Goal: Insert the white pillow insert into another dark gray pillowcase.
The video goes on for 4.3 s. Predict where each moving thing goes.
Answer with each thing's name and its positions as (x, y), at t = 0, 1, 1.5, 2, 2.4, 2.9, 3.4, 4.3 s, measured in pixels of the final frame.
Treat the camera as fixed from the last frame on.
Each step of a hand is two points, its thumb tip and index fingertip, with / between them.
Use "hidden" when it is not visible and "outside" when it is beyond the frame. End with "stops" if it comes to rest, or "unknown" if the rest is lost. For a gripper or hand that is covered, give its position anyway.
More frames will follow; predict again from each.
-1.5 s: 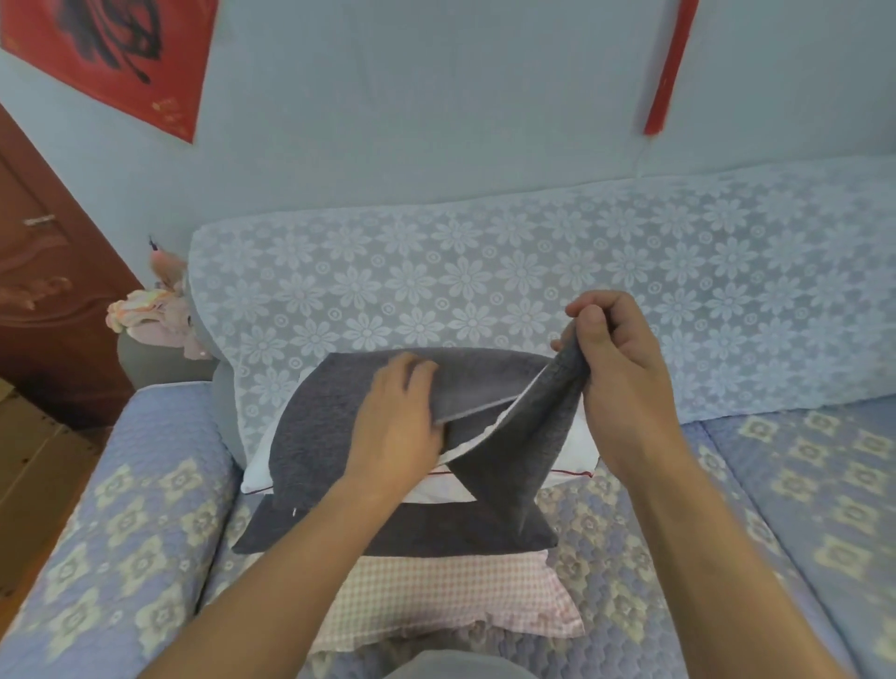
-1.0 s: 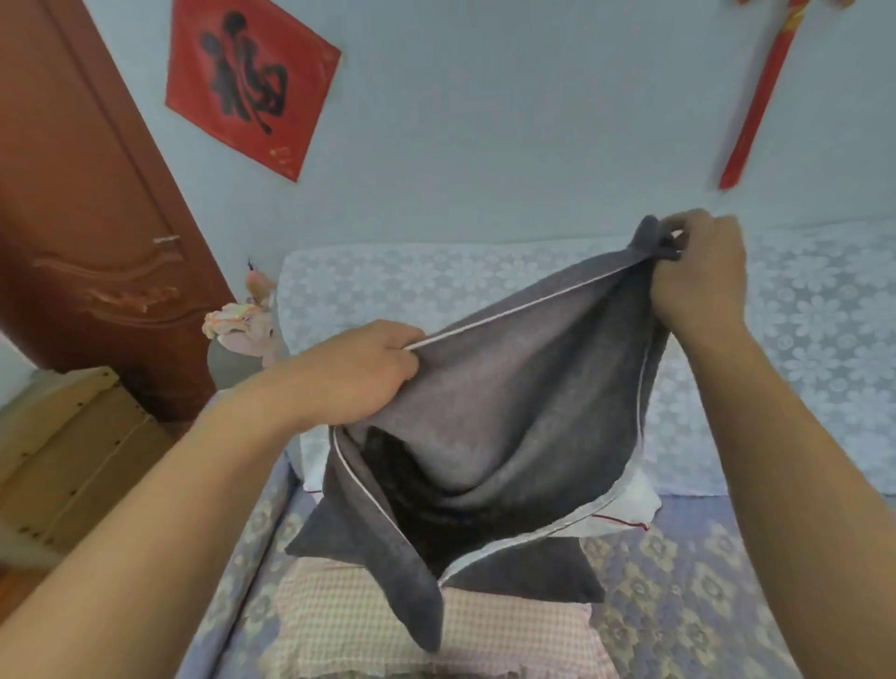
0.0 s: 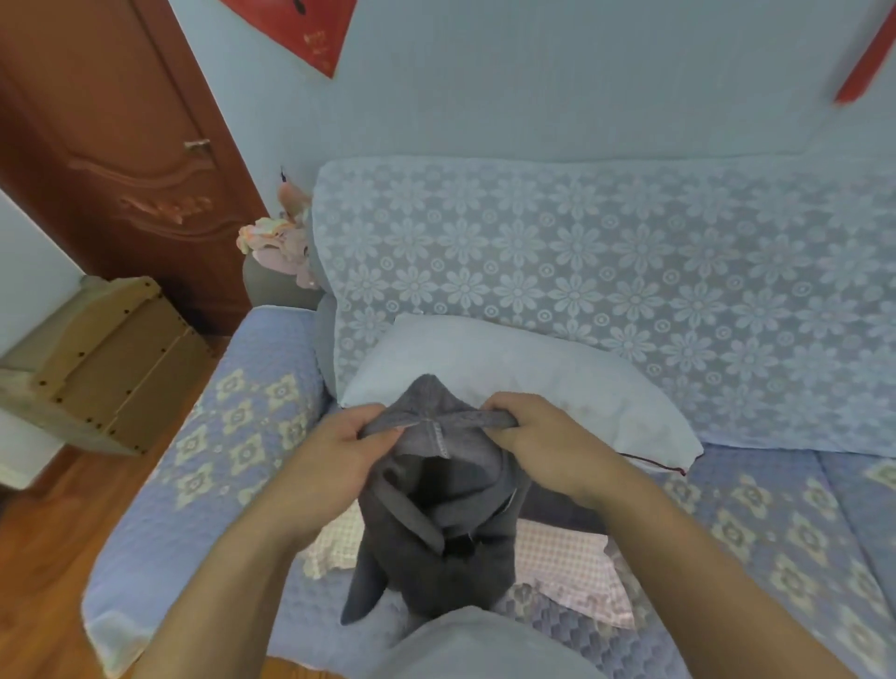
dark gray pillowcase: (441, 504) (483, 482) (482, 484) (475, 493) (462, 503) (435, 516) (296, 486) (286, 366)
white pillow insert with red piping: (521, 378) (521, 378) (521, 378) (521, 378) (521, 378) (521, 378) (521, 378) (459, 295)
left hand: (402, 420)/(413, 442) (449, 414)/(440, 412) (466, 443)/(462, 415) (439, 416)/(455, 408) (421, 435)/(430, 441) (405, 491)/(433, 481) (258, 419)/(283, 421) (292, 302)/(321, 287)
right hand: (489, 426)/(481, 441) (521, 382)/(504, 385) (524, 395)/(500, 391) (477, 417)/(473, 408) (456, 419)/(441, 418) (443, 430)/(432, 433) (357, 406)/(380, 359) (550, 141)/(546, 167)

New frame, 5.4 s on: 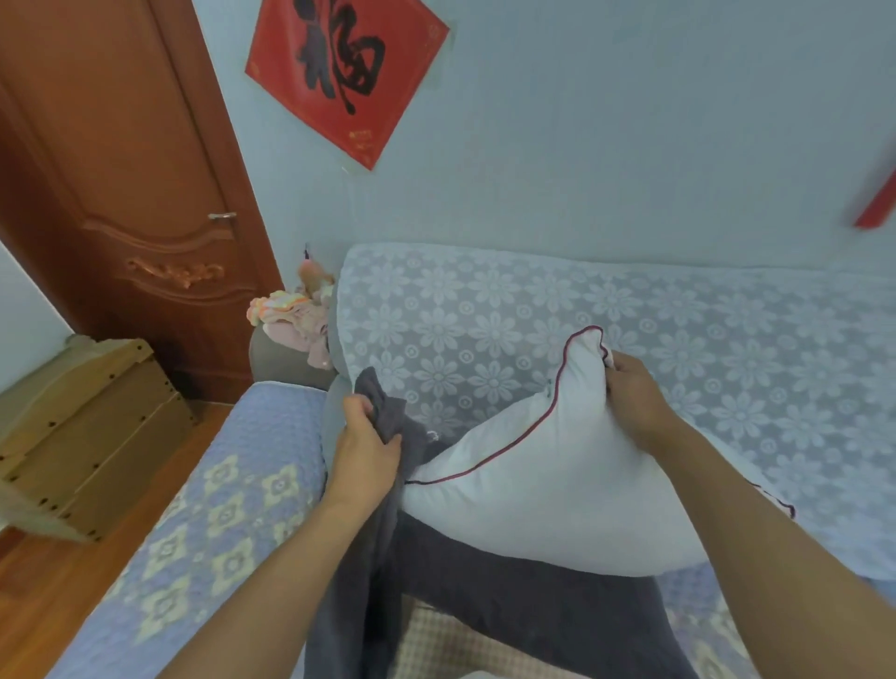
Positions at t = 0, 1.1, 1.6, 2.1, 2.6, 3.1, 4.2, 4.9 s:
dark gray pillowcase: (367, 553) (369, 548) (375, 547) (360, 576) (357, 567) (358, 479) (391, 381) (391, 380)
white pillow insert with red piping: (581, 483) (529, 462) (529, 471) (559, 590) (595, 539) (554, 430) (581, 402) (568, 410)
left hand: (394, 431)/(379, 407) (398, 462)/(387, 471) (400, 459)/(398, 460) (378, 485)/(391, 478) (360, 469)/(370, 443) (389, 347)/(405, 335) (396, 291)/(438, 215) (423, 254)/(425, 200)
right hand: (598, 376)/(606, 382) (607, 417)/(592, 393) (528, 456)/(557, 355) (464, 496)/(459, 475) (478, 487)/(454, 455) (551, 339)/(496, 342) (503, 243)/(498, 220) (460, 278)/(448, 265)

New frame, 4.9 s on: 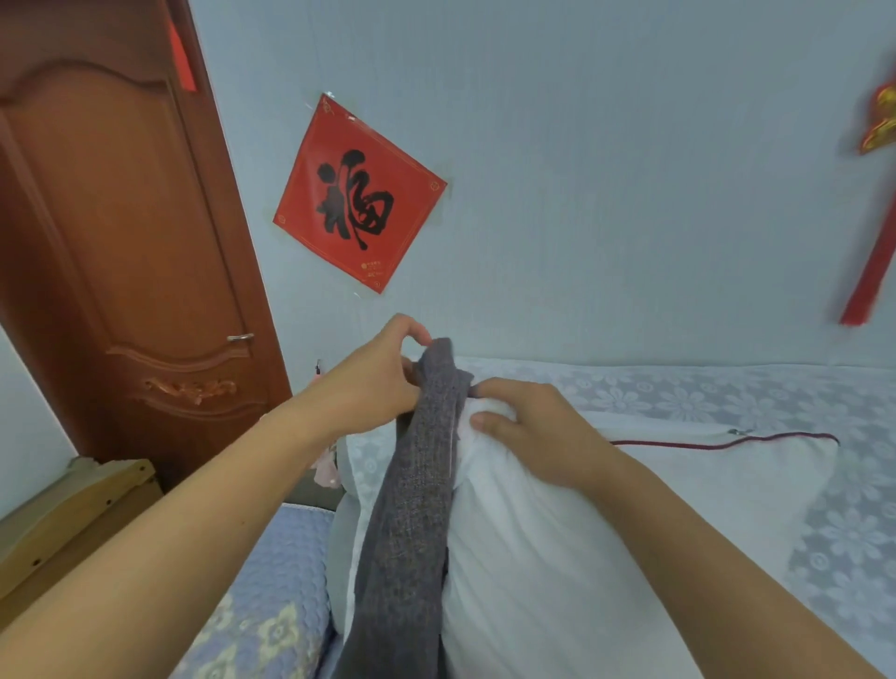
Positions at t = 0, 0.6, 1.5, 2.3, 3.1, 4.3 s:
dark gray pillowcase: (409, 525) (436, 524) (469, 577) (468, 528) (482, 563) (473, 504)
white pillow insert with red piping: (595, 546) (592, 563) (595, 591) (604, 566) (605, 579) (594, 564)
left hand: (437, 392)/(437, 344) (471, 418)/(479, 424) (493, 468)/(505, 469) (495, 421)/(518, 397) (508, 433)/(532, 415) (468, 357)/(481, 338)
right hand: (473, 414)/(461, 401) (501, 418)/(502, 417) (519, 401)/(503, 410) (545, 380)/(515, 390) (550, 397)/(528, 406) (569, 380)/(577, 394)

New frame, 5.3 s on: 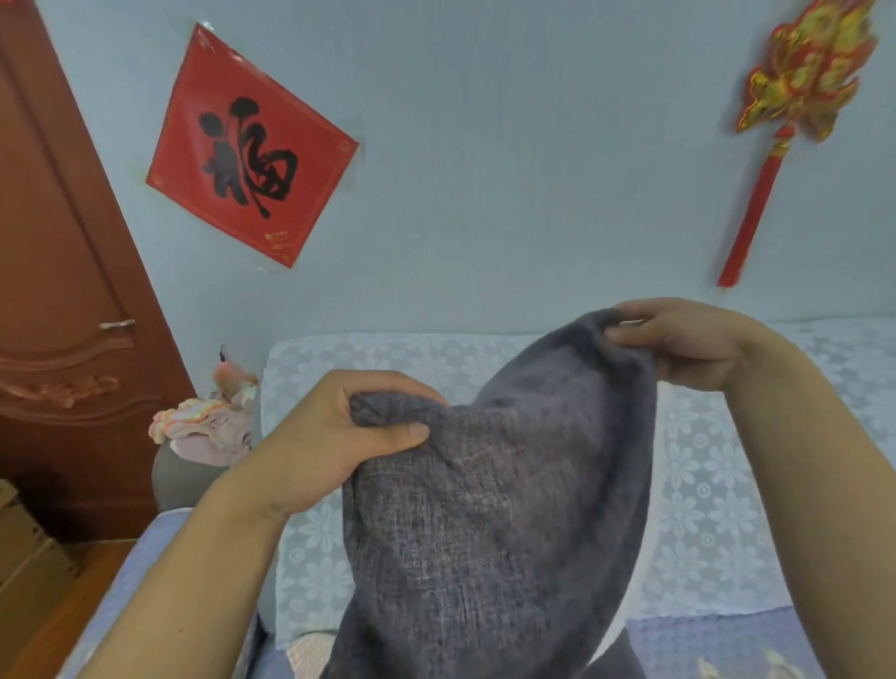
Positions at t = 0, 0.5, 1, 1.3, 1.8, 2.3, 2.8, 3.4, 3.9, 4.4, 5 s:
dark gray pillowcase: (497, 511) (522, 504) (416, 471) (446, 454) (390, 442) (384, 478) (362, 488) (338, 521) (377, 507) (366, 507) (393, 584)
white pillow insert with red piping: (637, 574) (641, 594) (529, 557) (523, 559) (495, 550) (525, 606) (522, 607) (519, 613) (495, 608) (482, 596) (540, 637)
left hand: (429, 423)/(450, 406) (454, 381)/(471, 360) (330, 334)/(339, 313) (416, 417)/(414, 390) (454, 511)/(450, 516) (526, 549)/(511, 563) (500, 580)/(469, 589) (457, 641)/(438, 625) (401, 508)/(355, 416) (421, 371)/(422, 381) outside
right hand: (601, 341)/(585, 342) (652, 346)/(669, 352) (556, 357)/(550, 351) (556, 363)/(541, 350) (536, 389)/(534, 389) (529, 435)/(529, 448) (489, 423)/(477, 397) (444, 447)/(421, 407) (444, 417)/(425, 418) (466, 489)/(495, 401) outside

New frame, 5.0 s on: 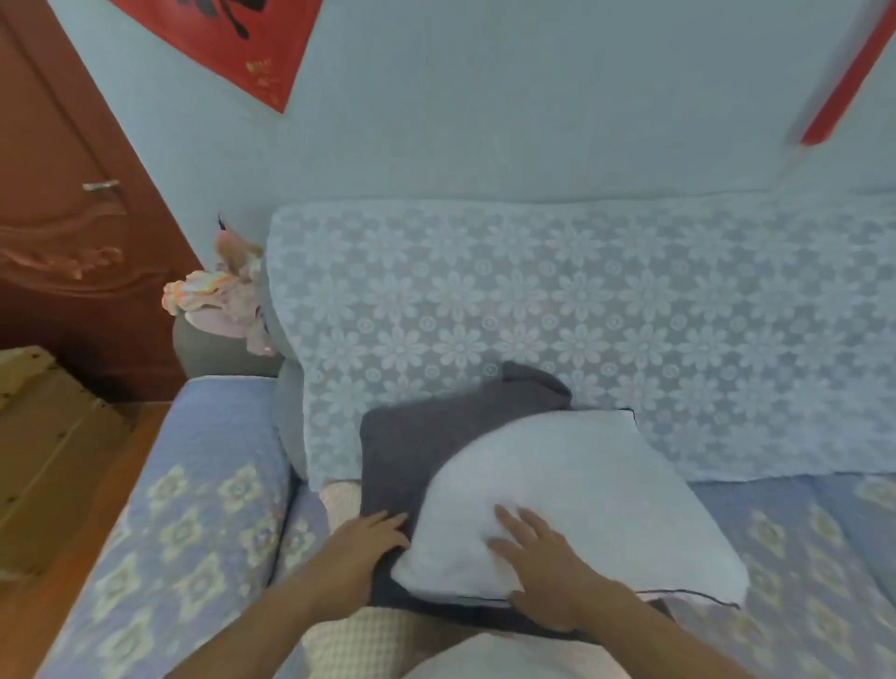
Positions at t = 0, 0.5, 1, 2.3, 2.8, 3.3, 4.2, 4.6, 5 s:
dark gray pillowcase: (413, 448) (430, 417) (416, 428) (378, 450) (417, 496) (441, 551) (462, 469) (423, 498) (433, 474)
white pillow insert with red piping: (553, 497) (557, 493) (560, 504) (548, 487) (593, 496) (625, 530) (626, 551) (617, 612) (591, 558)
left hand: (391, 577)/(416, 552) (408, 480)/(407, 454) (436, 465)/(448, 459) (438, 455)/(429, 457) (511, 575)/(512, 578) (440, 447)/(417, 464) (383, 358)/(367, 385) (518, 507)/(511, 469) (512, 561)/(501, 531)
right hand: (510, 586)/(488, 534) (503, 572)/(484, 526) (456, 471)/(446, 462) (494, 465)/(485, 445) (511, 448)/(501, 455) (494, 522)/(504, 509) (680, 446)/(685, 426) (610, 492)/(612, 491) (590, 440)/(579, 440)

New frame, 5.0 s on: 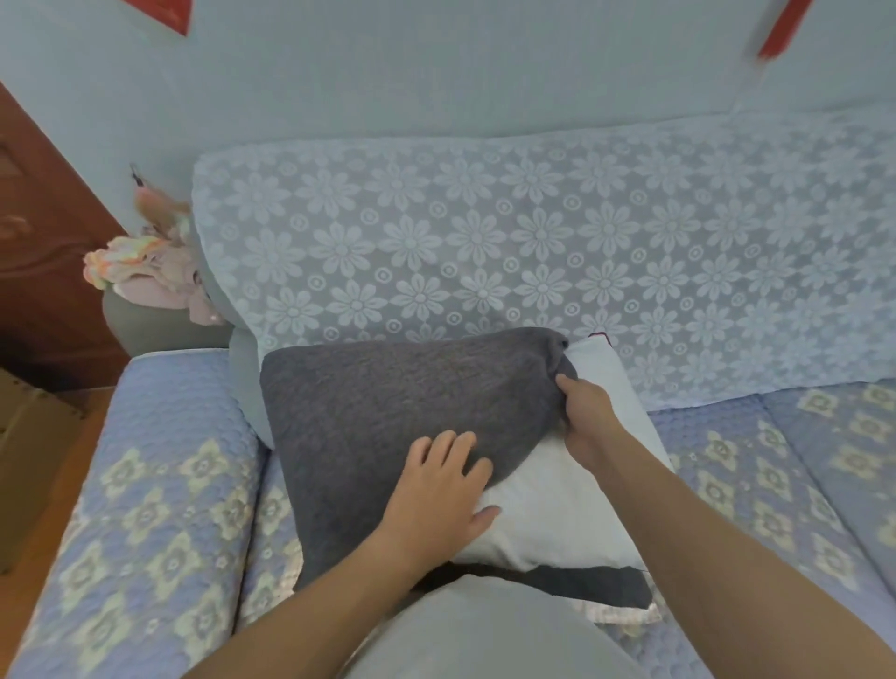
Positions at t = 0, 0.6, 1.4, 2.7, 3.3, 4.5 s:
dark gray pillowcase: (399, 427) (399, 441) (348, 508) (296, 546) (276, 540) (271, 543)
white pillow insert with red piping: (560, 490) (572, 478) (531, 513) (447, 531) (440, 529) (437, 516)
left hand: (483, 502)/(471, 475) (455, 548)/(458, 554) (392, 367)/(409, 372) (290, 420)/(296, 433) (321, 418)/(337, 424) (365, 450)/(350, 418)
right hand: (555, 378)/(544, 379) (584, 381)/(615, 372) (518, 394)/(514, 449) (375, 422)/(387, 430) (347, 425)/(370, 437) (368, 410)/(361, 416)

